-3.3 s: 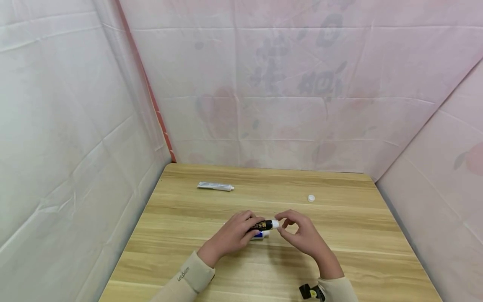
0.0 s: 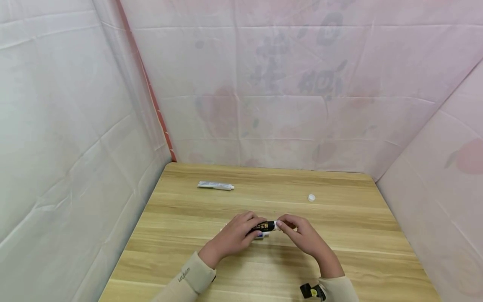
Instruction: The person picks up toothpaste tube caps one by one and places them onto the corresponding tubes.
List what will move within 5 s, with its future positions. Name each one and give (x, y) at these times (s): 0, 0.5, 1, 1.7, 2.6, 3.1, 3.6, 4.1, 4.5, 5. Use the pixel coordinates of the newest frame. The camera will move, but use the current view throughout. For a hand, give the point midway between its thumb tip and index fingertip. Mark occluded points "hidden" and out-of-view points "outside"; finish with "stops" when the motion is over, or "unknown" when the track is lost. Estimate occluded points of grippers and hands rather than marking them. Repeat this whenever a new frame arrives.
black toothpaste tube: (255, 227) (255, 228) (255, 227) (254, 226) (253, 226) (251, 225) (244, 221) (238, 220) (234, 220) (233, 220)
white toothpaste cap: (278, 225) (277, 223) (277, 225) (276, 223) (274, 222) (272, 223) (265, 219) (258, 218) (254, 218) (252, 219)
left hand: (269, 229) (268, 229) (269, 229) (268, 228) (267, 228) (265, 228) (258, 223) (252, 221) (248, 221) (247, 221)

